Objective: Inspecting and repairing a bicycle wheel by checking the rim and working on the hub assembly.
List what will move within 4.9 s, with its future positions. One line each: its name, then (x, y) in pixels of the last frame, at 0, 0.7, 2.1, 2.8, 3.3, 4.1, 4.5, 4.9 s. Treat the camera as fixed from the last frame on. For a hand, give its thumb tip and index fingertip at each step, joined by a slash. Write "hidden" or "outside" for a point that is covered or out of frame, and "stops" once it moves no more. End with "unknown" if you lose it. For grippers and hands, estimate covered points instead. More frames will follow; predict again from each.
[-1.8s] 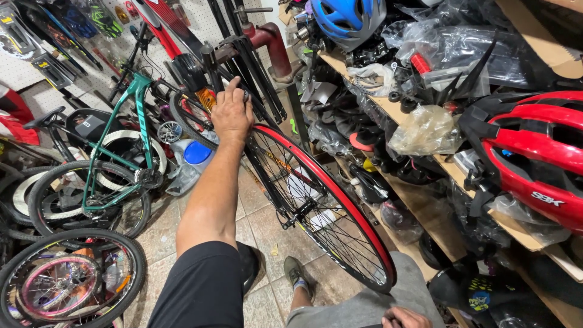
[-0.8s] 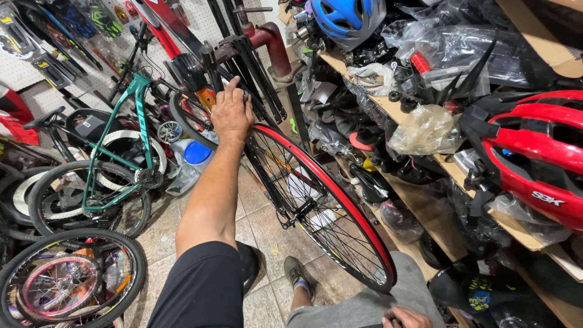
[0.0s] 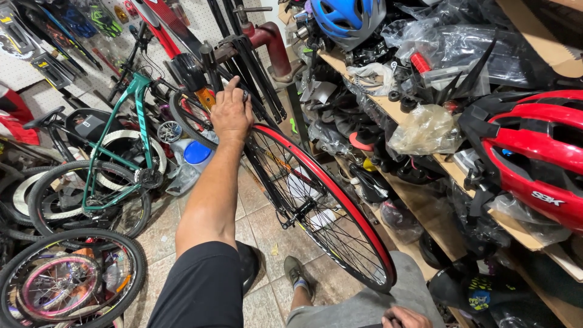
bicycle wheel with red rim tape: (311, 206) (311, 206) (309, 207) (304, 210) (288, 225) (299, 218) stops
small metal spoke wrench: (245, 97) (246, 96) (245, 98) (241, 97) (231, 105) (235, 110) (241, 130) (241, 132)
left hand: (249, 98)/(242, 97) (249, 98)/(242, 96) (248, 99)/(242, 98) (246, 97)/(239, 99) (235, 109)/(227, 105) (236, 113)/(234, 106) (242, 133)/(237, 125) (241, 133)/(238, 130)
right hand: (384, 317)/(385, 320) (384, 317)/(385, 321) (369, 260)/(366, 255) (343, 265)/(347, 256) (325, 282)/(330, 282) (346, 281)/(338, 273) (359, 253)/(354, 254) (355, 259)/(351, 256)

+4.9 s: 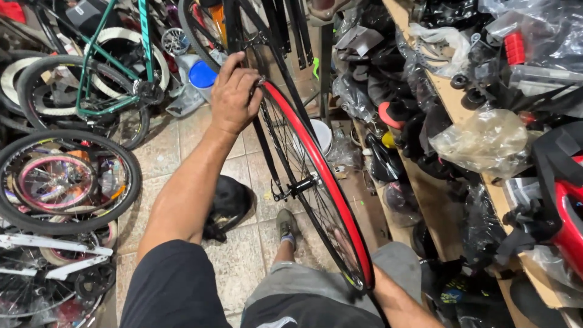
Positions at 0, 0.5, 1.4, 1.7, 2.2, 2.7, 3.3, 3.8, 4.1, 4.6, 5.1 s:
right hand: (349, 238)/(344, 232) (387, 223)/(361, 225) (366, 270)/(364, 231) (354, 272)/(364, 235) (351, 269)/(359, 238) (355, 267)/(362, 239) (357, 295)/(361, 281) (359, 293)/(362, 287) (358, 293)/(360, 287) (362, 285)/(392, 292) (366, 295)/(369, 282)

